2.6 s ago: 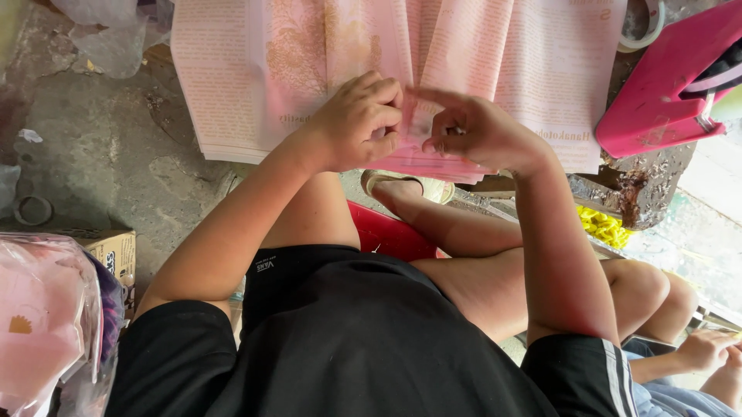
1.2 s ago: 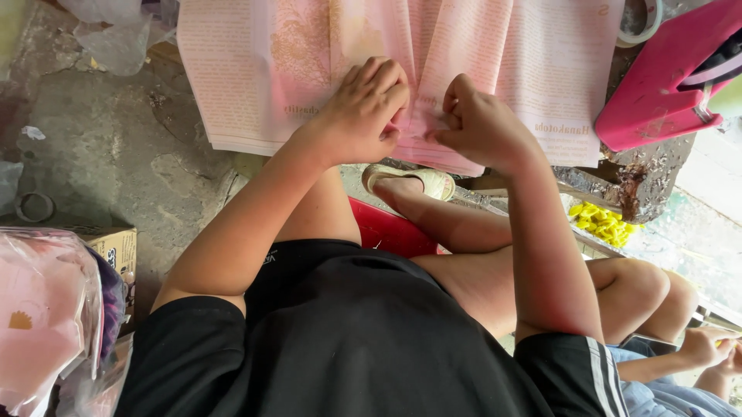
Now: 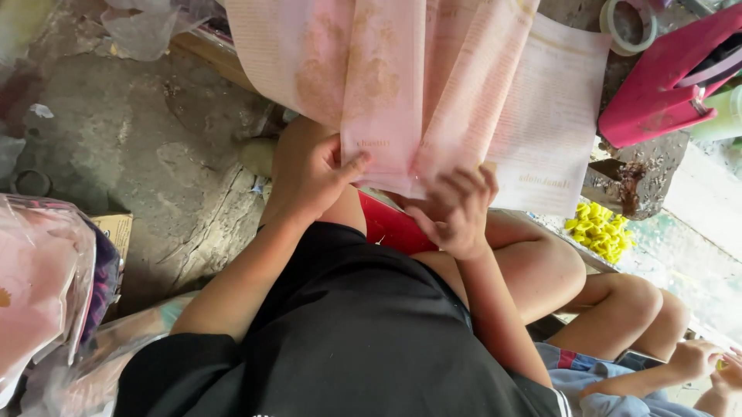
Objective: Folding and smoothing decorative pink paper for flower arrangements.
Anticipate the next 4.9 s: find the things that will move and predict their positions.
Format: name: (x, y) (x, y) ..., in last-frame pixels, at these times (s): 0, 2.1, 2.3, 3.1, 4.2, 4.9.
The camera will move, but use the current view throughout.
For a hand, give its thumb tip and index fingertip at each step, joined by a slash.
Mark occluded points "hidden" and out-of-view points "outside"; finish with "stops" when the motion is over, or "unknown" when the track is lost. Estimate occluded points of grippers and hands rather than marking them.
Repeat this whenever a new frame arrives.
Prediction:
pleated pink printed wrapping paper: (417, 93) outside stops
pink wrapping sheet with gold print: hidden (422, 58) (406, 66) (393, 68) (485, 46) (467, 49)
left hand: (375, 152)/(365, 149) (250, 46)/(254, 33) (229, 57)/(217, 50) (263, 95)/(262, 88) (253, 50)/(265, 51) (289, 92)/(283, 78)

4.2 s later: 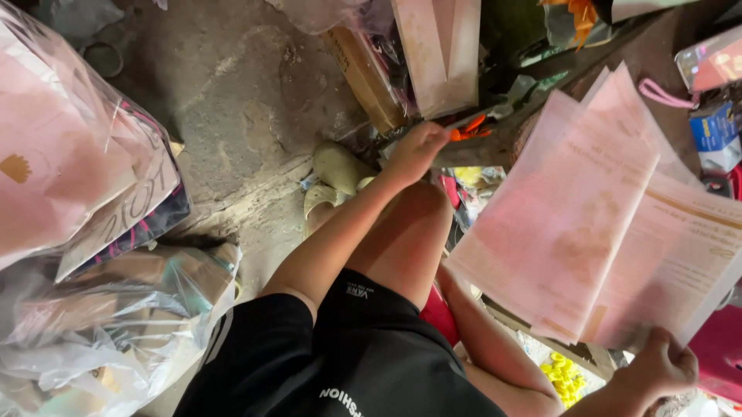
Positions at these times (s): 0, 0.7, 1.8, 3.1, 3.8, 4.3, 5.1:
pink wrapping sheet with gold print: (609, 232) (599, 230) (545, 212) (556, 231) (563, 238) (558, 236) (549, 231)
left hand: (450, 135)/(451, 134) (500, 223)/(482, 191) (481, 198)/(480, 180) (623, 257)/(642, 212) (622, 259)/(663, 204) (621, 258)/(652, 198) (626, 261)/(653, 196)
right hand: (664, 323)/(668, 335) (669, 319)/(677, 315) (658, 302)/(652, 305) (658, 349)/(665, 328) outside (723, 388)/(721, 389) (737, 379)/(732, 376)

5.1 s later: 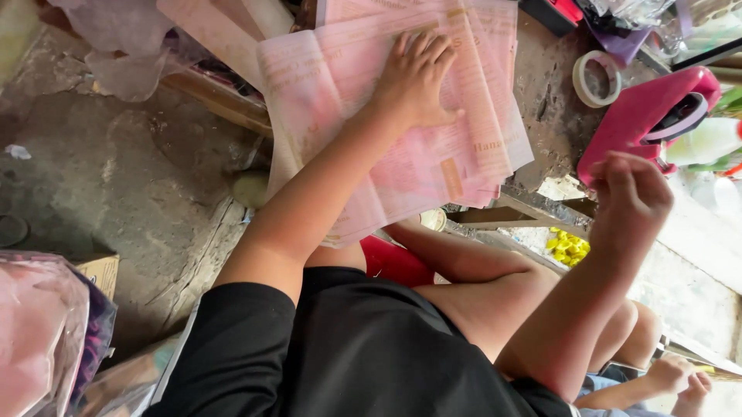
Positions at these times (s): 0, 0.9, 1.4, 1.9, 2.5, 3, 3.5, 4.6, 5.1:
pink wrapping sheet with gold print: (394, 133) (388, 132) (388, 136) (388, 133) (399, 130) (440, 104) (458, 93) (473, 94) (478, 98)
left hand: (467, 116)/(454, 42) (470, 117)/(454, 45) (466, 117)/(454, 45) (471, 115)/(453, 44) (472, 134)/(456, 43) (562, 90)/(556, 61) (285, 101)/(259, 79) (382, 132)/(396, 75) (387, 129)/(376, 84)
right hand: (609, 159)/(604, 159) (467, 91)/(468, 72) (459, 79)/(469, 73) (449, 81)/(471, 85) (472, 127)/(494, 125) (420, 201)/(434, 162) (416, 175)/(428, 130) (431, 187)/(435, 132) (429, 192)/(432, 136)

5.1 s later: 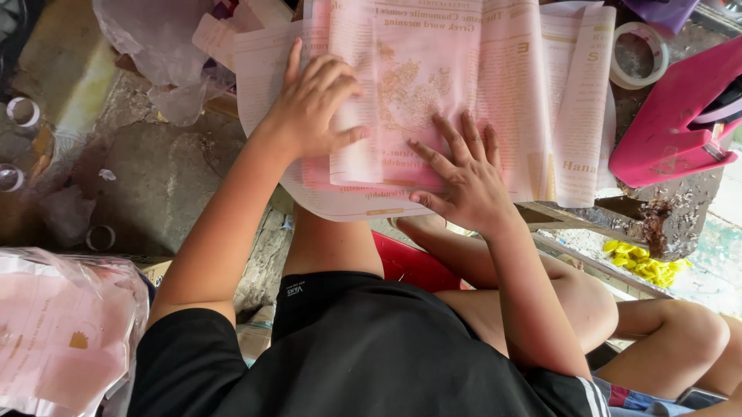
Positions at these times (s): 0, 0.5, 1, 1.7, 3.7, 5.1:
left hand: (368, 138)/(357, 94) (372, 117)/(367, 49) (374, 117)/(365, 43) (369, 126)/(366, 30) (373, 50)/(367, 21) (379, 126)/(362, 44)

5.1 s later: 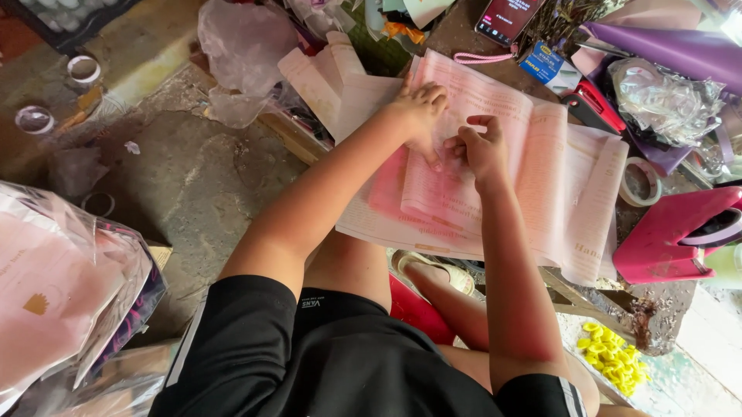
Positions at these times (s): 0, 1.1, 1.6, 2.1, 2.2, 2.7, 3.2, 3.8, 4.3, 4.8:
pink wrapping sheet with gold print: (510, 168) (516, 175) (526, 182) (528, 174) (526, 178) (508, 169) (510, 167) (512, 170) (512, 172) (519, 174)
left hand: (445, 174)/(444, 110) (453, 131)/(446, 101) (481, 133)/(469, 112) (458, 118)/(447, 92) (461, 127)/(452, 81) (417, 142)/(422, 84) (425, 148)/(424, 118) (441, 211)/(467, 191) (450, 217)/(474, 196) (463, 214)/(469, 201)
right hand: (463, 132)/(467, 123) (446, 146)/(455, 147) (427, 226)/(441, 194) (438, 226)/(448, 196) (451, 229)/(455, 201) (512, 277)/(519, 255) (454, 241)/(462, 212) (465, 237)/(481, 227) (530, 250)/(543, 245) (583, 227)/(591, 232)

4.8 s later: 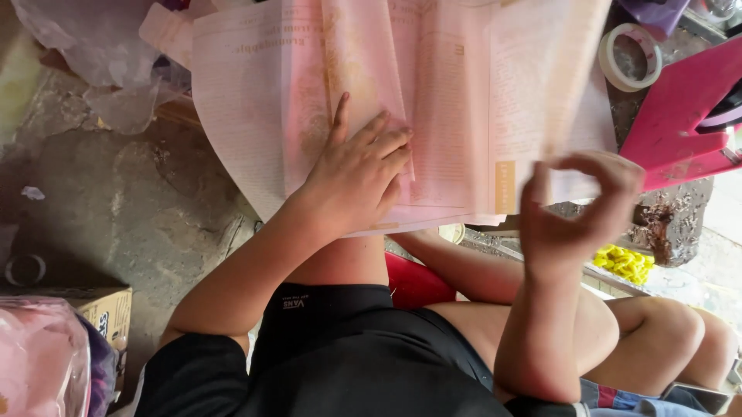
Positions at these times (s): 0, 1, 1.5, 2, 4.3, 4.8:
pink wrapping sheet with gold print: (452, 104) (435, 102) (437, 102) (437, 100) (446, 106) (456, 100)
left hand: (399, 176)/(405, 154) (420, 180)/(425, 140) (420, 177)/(425, 144) (420, 178)/(426, 147) unknown
right hand: (551, 160)/(563, 167) (441, 176)/(434, 154) (444, 162)/(438, 149) (435, 160)/(436, 143) (431, 180)/(435, 134) (428, 180)/(431, 131)

